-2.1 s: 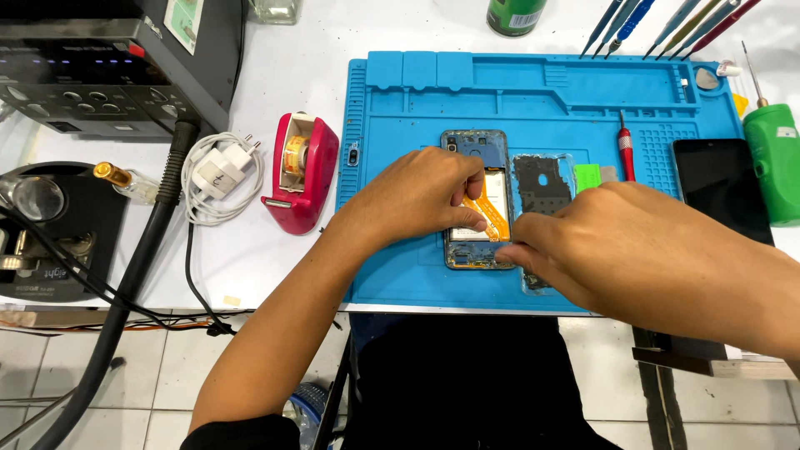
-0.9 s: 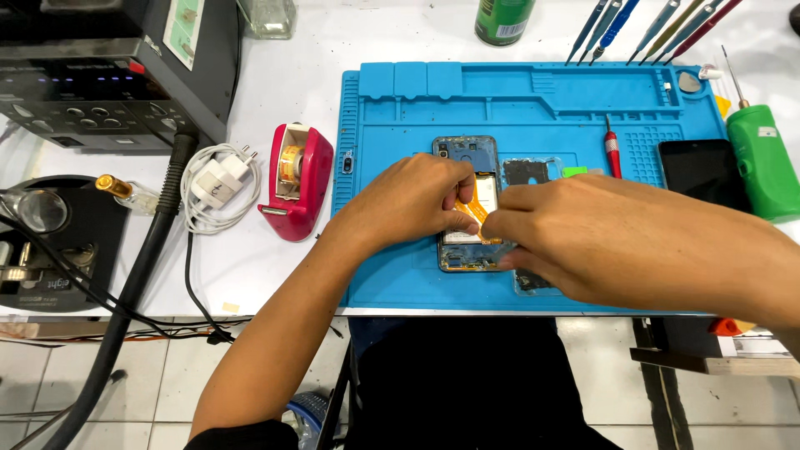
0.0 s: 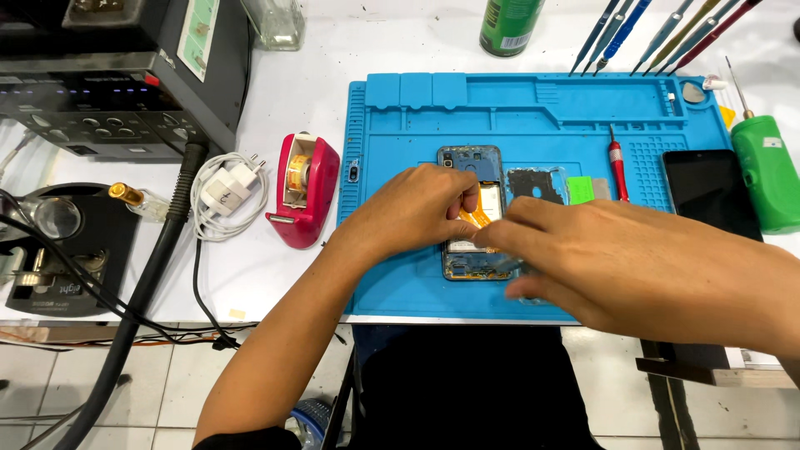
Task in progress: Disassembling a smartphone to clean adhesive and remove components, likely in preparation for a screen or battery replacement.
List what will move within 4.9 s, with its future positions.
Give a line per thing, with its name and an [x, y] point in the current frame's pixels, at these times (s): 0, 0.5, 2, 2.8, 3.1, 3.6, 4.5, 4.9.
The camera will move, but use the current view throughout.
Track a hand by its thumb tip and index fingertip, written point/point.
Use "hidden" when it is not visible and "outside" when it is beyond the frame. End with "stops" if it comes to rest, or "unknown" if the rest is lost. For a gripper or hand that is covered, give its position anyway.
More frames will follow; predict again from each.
silver precision knife: [516, 264] [513, 263] [531, 260] [529, 260] [590, 232] [670, 243] [685, 231] [678, 229]
left hand: [474, 237]/[467, 214] [477, 239]/[468, 214] [477, 241]/[465, 215] [475, 239]/[468, 218] [475, 264]/[482, 267] [500, 271]/[486, 293] [466, 282]/[486, 271] [485, 274]/[475, 272]
right hand: [540, 282]/[496, 263] [535, 277]/[515, 270] [526, 284]/[530, 273] [551, 272]/[541, 272] [603, 244]/[584, 232] [677, 257]/[654, 234] [702, 240]/[676, 222] [694, 241]/[674, 222]

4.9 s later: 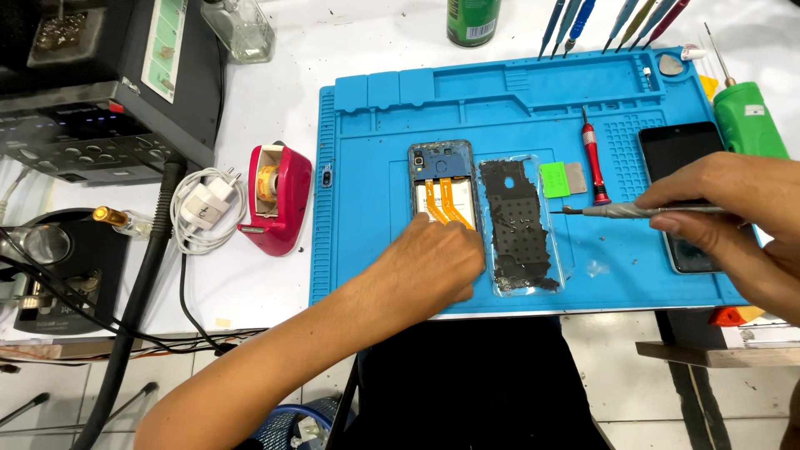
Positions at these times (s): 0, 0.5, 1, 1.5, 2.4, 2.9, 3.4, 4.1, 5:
silver precision knife: [640, 210] [643, 207] [525, 232] [462, 238] hidden hidden [442, 242] [446, 232] [446, 239]
left hand: [460, 267]/[450, 266] [509, 215]/[501, 219] [447, 223]/[442, 201] [442, 233]/[430, 199] [438, 222]/[431, 200] [425, 214]/[431, 199] [440, 224]/[431, 198] [440, 229]/[430, 202] [435, 223]/[433, 197]
right hand: [655, 221]/[637, 202] [661, 216]/[641, 194] [542, 243]/[526, 231] [475, 244]/[466, 240] [492, 229]/[459, 247] [465, 264]/[430, 251] [476, 249]/[421, 227] [485, 229]/[445, 227] [468, 247]/[446, 237]

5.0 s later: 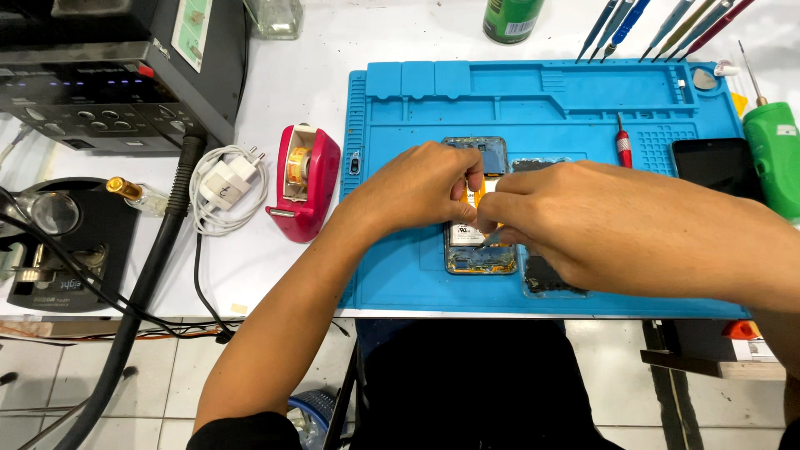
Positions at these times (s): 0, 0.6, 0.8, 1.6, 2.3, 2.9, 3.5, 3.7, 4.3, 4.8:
silver precision knife: [496, 238] [551, 225] [599, 226] [671, 231] [628, 227] [509, 254] [505, 257] [503, 258] hidden hidden
left hand: [473, 221]/[472, 195] [471, 223]/[471, 209] [466, 242]/[470, 248] [494, 242]/[487, 258] [517, 189]/[492, 187] [495, 223]/[473, 188] [496, 224]/[473, 190] [497, 225]/[473, 190] [489, 217]/[472, 191] [486, 206]/[472, 191]
right hand: [522, 247]/[495, 235] [563, 235]/[546, 227] [610, 240]/[589, 223] [681, 243]/[660, 215] [640, 238]/[623, 220] [527, 263]/[518, 262] [523, 266]/[512, 261] [522, 263]/[514, 261] [522, 267]/[513, 274] [527, 255]/[517, 259]

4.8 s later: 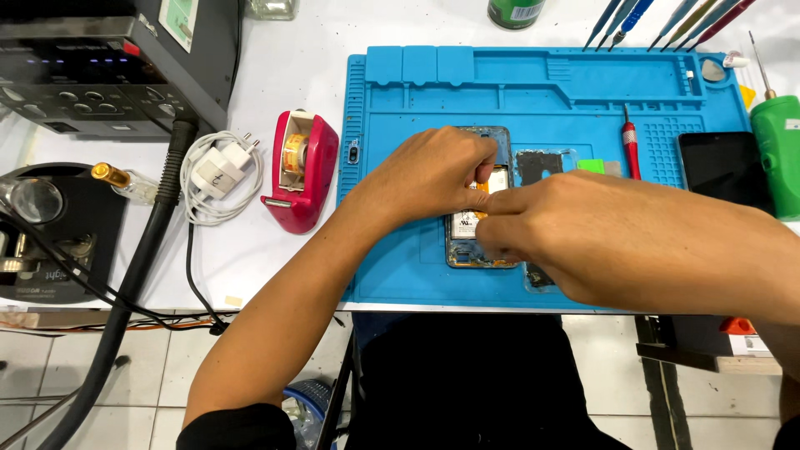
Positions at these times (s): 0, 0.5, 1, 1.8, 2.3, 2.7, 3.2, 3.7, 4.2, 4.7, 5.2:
silver precision knife: hidden [501, 249] [495, 245] [504, 241] [507, 245] [509, 247] [512, 251] [551, 239] [549, 243] [629, 215] [652, 218]
left hand: [489, 199]/[476, 183] [489, 204]/[477, 182] [494, 207]/[477, 183] [484, 200]/[476, 183] [494, 210]/[476, 181] [496, 210]/[477, 182] [501, 215]/[477, 182] [500, 215]/[476, 181] [500, 214]/[478, 182] [560, 216]/[565, 205] [556, 189]/[546, 192]
right hand: [534, 250]/[523, 255] [527, 261]/[511, 255] [519, 255]/[521, 251] [529, 252]/[475, 230] [510, 261]/[512, 244] [512, 259]/[531, 254] [533, 265]/[523, 264] [549, 242]/[533, 240] [562, 228]/[547, 240] [656, 191]/[628, 212] [676, 198]/[648, 213]

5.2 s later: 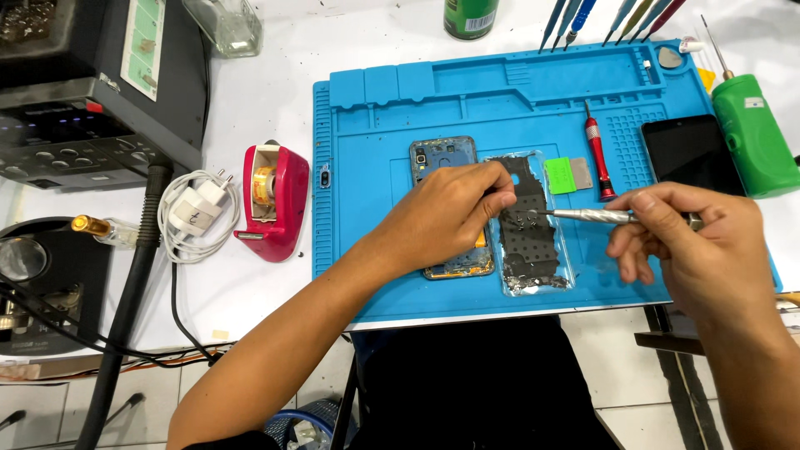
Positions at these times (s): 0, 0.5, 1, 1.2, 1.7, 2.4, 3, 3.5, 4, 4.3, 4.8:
silver precision knife: [612, 216] [626, 209] [462, 242] [453, 244] [424, 249] stops
left hand: [512, 199]/[505, 202] [492, 190]/[505, 188] [448, 208]/[433, 184] [448, 207]/[433, 182] [423, 198]/[429, 186] [425, 201]/[429, 186] [416, 200]/[427, 189] [422, 199]/[429, 186] stops
right hand: [632, 195]/[608, 211] [645, 194]/[627, 196] [482, 242]/[475, 240] [470, 243]/[463, 244] [431, 240]/[433, 223] [439, 242]/[453, 235] [454, 240]/[443, 247] [445, 258]/[449, 240] [437, 245]/[474, 230] [435, 264]/[458, 243] [476, 248]/[437, 248]

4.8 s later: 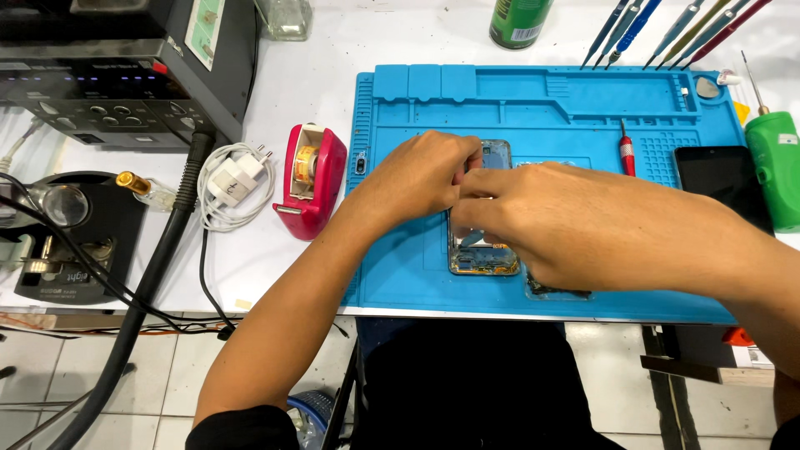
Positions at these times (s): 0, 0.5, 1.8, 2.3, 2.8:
silver precision knife: [472, 238] [473, 242] [515, 246] stops
left hand: [464, 191]/[469, 182] [468, 194]/[470, 180] [487, 202]/[474, 179] stops
right hand: [520, 242]/[479, 239] [495, 250]/[479, 231] [535, 249]/[519, 248] [539, 253]/[519, 244] [538, 257]/[519, 243]

